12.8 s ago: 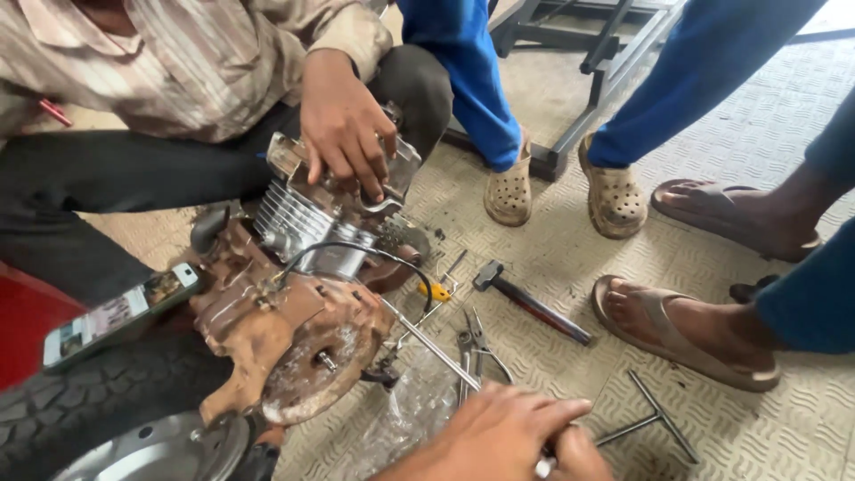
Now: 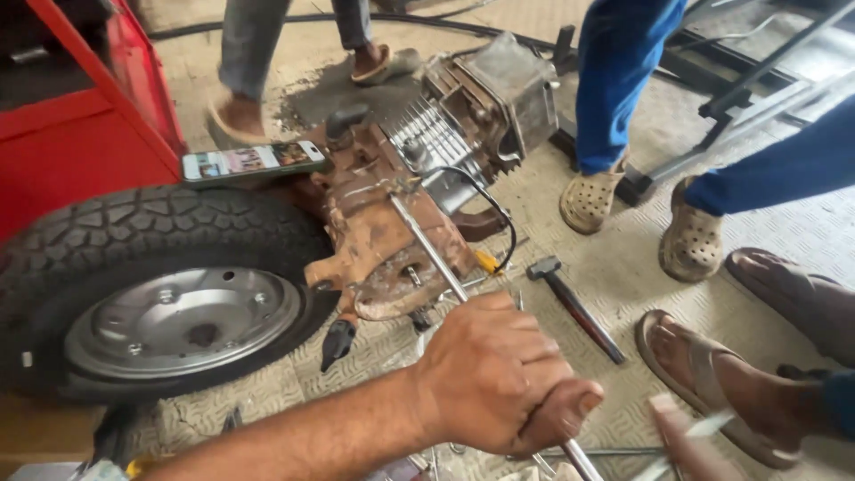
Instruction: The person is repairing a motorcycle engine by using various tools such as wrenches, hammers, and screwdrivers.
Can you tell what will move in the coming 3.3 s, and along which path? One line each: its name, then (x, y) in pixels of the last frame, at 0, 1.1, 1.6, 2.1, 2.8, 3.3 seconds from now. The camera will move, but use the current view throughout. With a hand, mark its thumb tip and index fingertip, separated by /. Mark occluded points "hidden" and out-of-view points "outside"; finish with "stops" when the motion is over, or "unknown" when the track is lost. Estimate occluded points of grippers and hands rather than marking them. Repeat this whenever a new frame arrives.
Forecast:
long steel T-handle socket wrench: (497, 339) (511, 362) (468, 371) (498, 347) (492, 344) (480, 348)
left hand: (593, 399)/(530, 405) (569, 372)/(531, 378) (570, 374)/(536, 383) (554, 354)/(511, 367) (550, 349)/(502, 365) (534, 346)/(497, 360)
right hand: (750, 468)/(749, 431) outside outside/(585, 470) outside outside/(819, 465) outside/(556, 455)

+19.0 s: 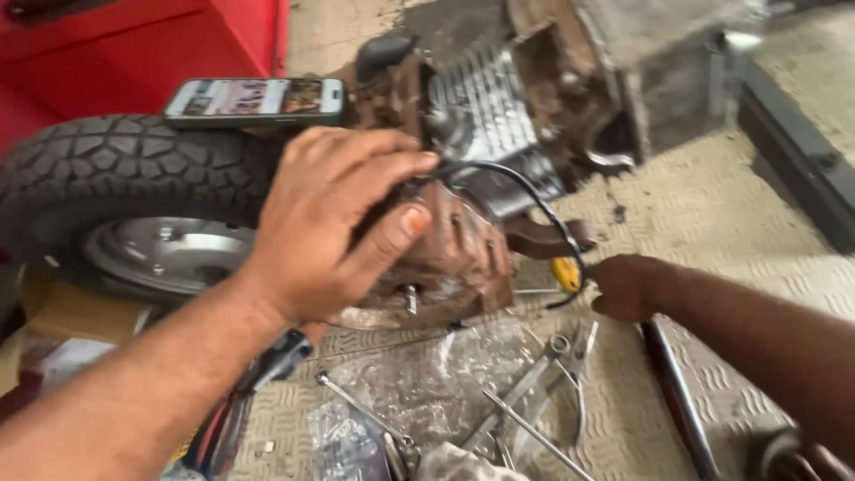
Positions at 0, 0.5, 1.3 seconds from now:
yellow-handled screwdriver: (565, 273) (540, 285) (495, 397)
left hand: (421, 219)/(425, 160) (405, 211)/(413, 165) (369, 219)/(378, 162)
right hand: (596, 310)/(599, 295) (552, 294)/(539, 258) (501, 425)/(496, 377)

